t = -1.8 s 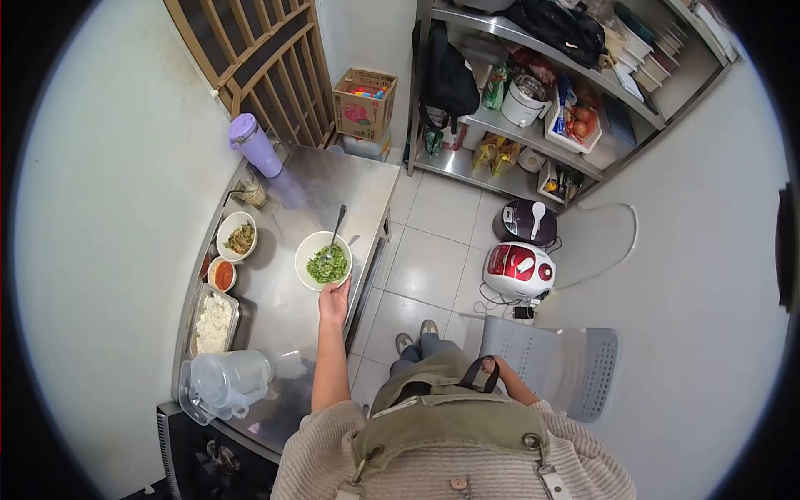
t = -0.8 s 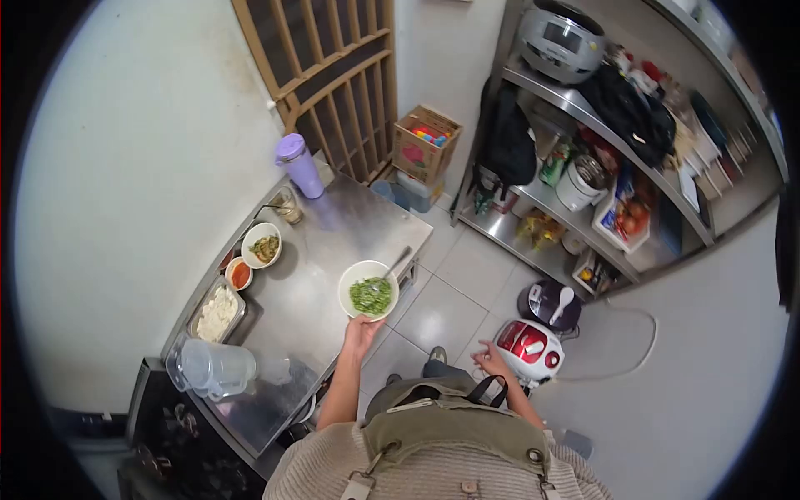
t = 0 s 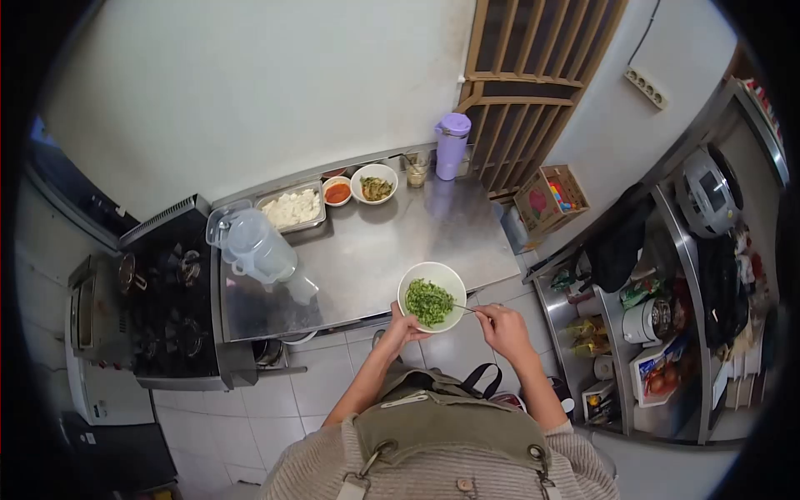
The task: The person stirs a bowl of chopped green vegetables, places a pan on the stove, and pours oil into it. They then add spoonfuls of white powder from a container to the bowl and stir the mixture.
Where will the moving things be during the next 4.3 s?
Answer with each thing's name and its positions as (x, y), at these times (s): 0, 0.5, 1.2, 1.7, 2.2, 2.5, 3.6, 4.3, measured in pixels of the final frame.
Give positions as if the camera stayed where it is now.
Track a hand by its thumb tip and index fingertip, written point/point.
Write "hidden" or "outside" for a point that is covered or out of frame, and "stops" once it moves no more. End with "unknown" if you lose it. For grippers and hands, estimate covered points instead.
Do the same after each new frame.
white bowl of chopped greens: (431, 297) (413, 278) (392, 257) (380, 260) (367, 262) stops
metal stirring utensil: (458, 306) (445, 294) (406, 280) (400, 268) (396, 272) (394, 277) (386, 288) (386, 288)
left hand: (416, 319)/(407, 298) (402, 299)/(391, 281) (379, 278)/(373, 259) (363, 277)/(361, 260) (354, 278)/(352, 262) (359, 278)/(358, 260) (378, 477)/(388, 476) (324, 465)/(336, 458)
right hand: (478, 313)/(477, 308) (457, 309)/(458, 306) (412, 289)/(409, 290) (408, 278)/(407, 281) (405, 285)/(406, 281) (401, 285)/(404, 285) (287, 400)/(275, 396) (236, 412)/(238, 411)

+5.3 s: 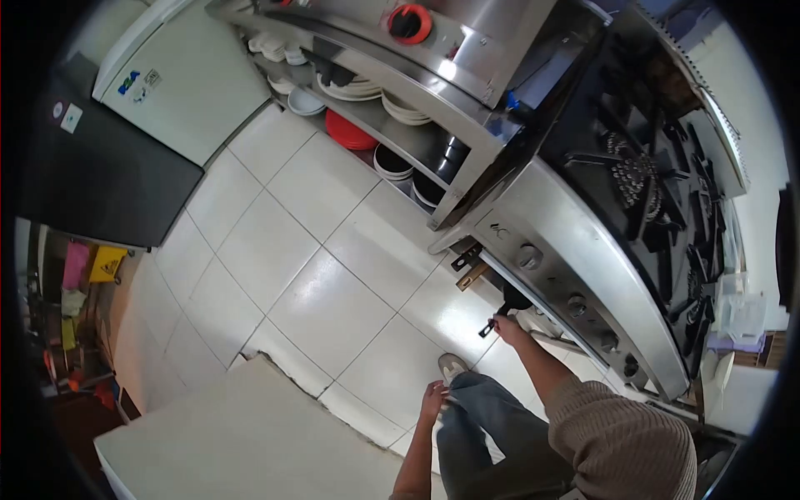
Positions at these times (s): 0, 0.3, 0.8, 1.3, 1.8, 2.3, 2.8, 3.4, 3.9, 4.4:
small black frying pan: (515, 297) (489, 331) (668, 198) (659, 155) stops
left hand: (439, 382)/(443, 381) (415, 415)/(420, 414) (308, 386)/(310, 383) (499, 284)/(493, 273) (457, 268)/(451, 257) (375, 181)/(379, 190) (505, 275)/(494, 282) (533, 277)/(521, 275) (524, 274)/(530, 275) (552, 320)/(539, 339)
right hand: (491, 312)/(492, 316) (481, 383)/(487, 379) (654, 300)/(650, 302) (656, 210)/(665, 219) (693, 239)/(706, 246) (579, 359)/(593, 367) outside outside outside outside

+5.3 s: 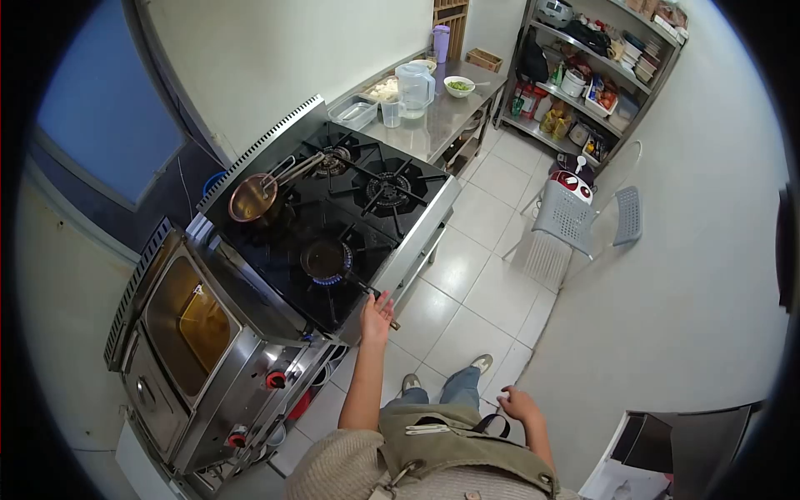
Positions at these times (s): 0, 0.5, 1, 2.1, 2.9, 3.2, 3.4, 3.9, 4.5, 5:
squeeze bottle of yellow oil: hidden hidden hidden hidden hidden hidden hidden (691, 472) (347, 265) (342, 262)
left hand: (370, 291)/(377, 290) (422, 320)/(428, 320) (493, 352)/(497, 353) (523, 412)/(527, 408) (512, 417)/(513, 409) (484, 420)/(487, 415) (479, 408)/(482, 403) (429, 359)/(433, 355) (331, 388)/(338, 383) (344, 369)/(354, 364)
right hand: (498, 397)/(504, 389) (532, 405)/(540, 397) outside/(673, 490) unknown

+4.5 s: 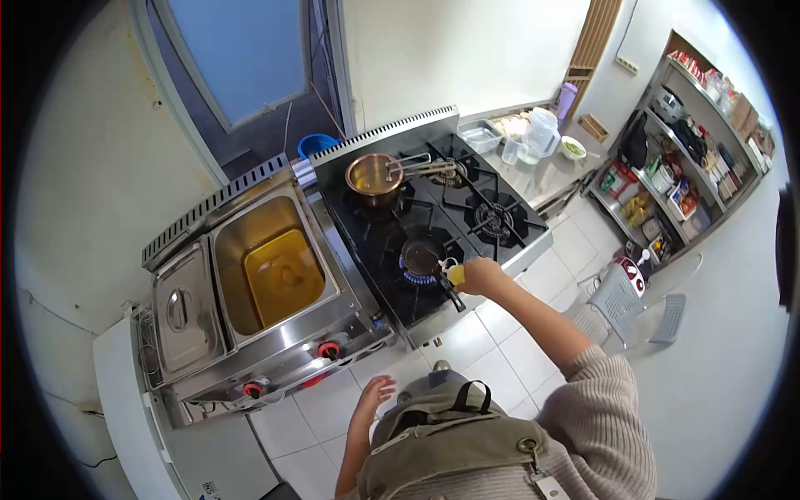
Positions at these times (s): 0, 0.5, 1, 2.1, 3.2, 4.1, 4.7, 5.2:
squeeze bottle of yellow oil: (459, 274) (451, 269) (512, 377) (477, 447) (510, 455) (508, 458) (496, 461) (500, 426)
left hand: (383, 377)/(389, 375) (411, 365)/(420, 363) (520, 391)/(520, 377) (491, 455)/(486, 436) (522, 461)/(519, 443) (520, 463)/(517, 447) (509, 466)/(505, 451) (512, 432)/(507, 418)
right hand: (460, 287)/(470, 276) (441, 279)/(461, 272) (543, 407)/(576, 380) unknown

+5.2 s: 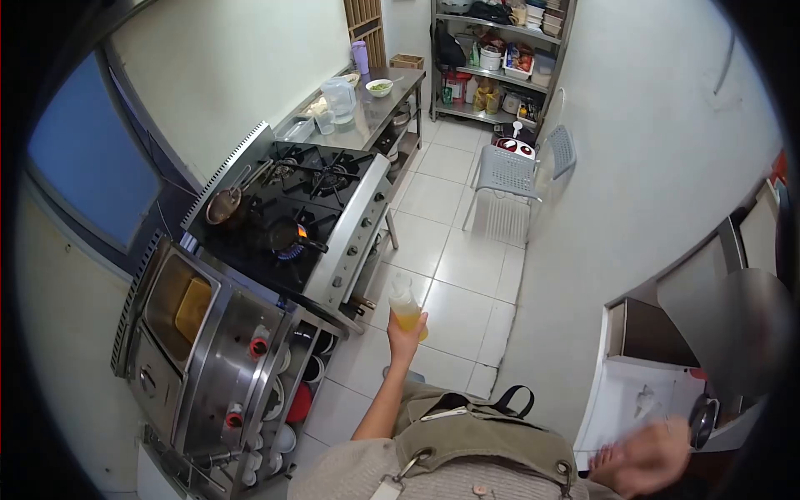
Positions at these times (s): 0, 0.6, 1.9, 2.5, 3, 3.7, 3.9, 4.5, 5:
squeeze bottle of yellow oil: (408, 312) (319, 257) (290, 203) (293, 202) (306, 202) (304, 200) (303, 208) (297, 213) (302, 200)
left hand: (423, 312)/(409, 302) (329, 270)/(319, 261) (324, 245)/(333, 247) (320, 246)/(329, 249) stops
right hand: (609, 422)/(612, 399) (320, 271)/(321, 249) (298, 197)/(296, 192) (302, 195)/(301, 190) (310, 211)/(317, 195) (309, 208)/(315, 193) (310, 212)/(312, 198) (307, 210)/(306, 203) (310, 198)/(310, 190)

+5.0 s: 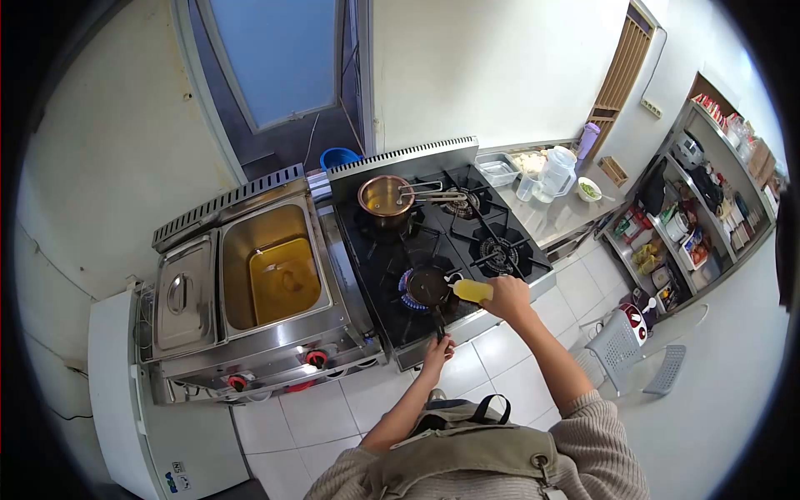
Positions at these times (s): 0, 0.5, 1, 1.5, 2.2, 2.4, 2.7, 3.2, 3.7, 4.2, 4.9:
squeeze bottle of yellow oil: (476, 291) (477, 291) (476, 291) (473, 291) (467, 294) (464, 296) (465, 296) (472, 290) (468, 288) (466, 294) (473, 341)
left hand: (446, 335)/(450, 334) (445, 329)/(450, 329) (443, 331)/(450, 333) (444, 332)/(449, 334) (443, 333)/(448, 333) (441, 330)/(446, 331) (440, 342)/(445, 344) (400, 415)/(401, 415) (395, 399)/(393, 400) (365, 425)/(361, 429) (414, 380)/(422, 368)
right hand: (486, 299)/(491, 288) (485, 300)/(491, 285) (482, 303)/(491, 284) (479, 304)/(488, 285) (471, 305)/(481, 290) (463, 308)/(475, 294) (458, 311)/(470, 296) (462, 301)/(476, 287) (467, 300)/(480, 282) (477, 299)/(479, 287) (485, 350)/(464, 336)

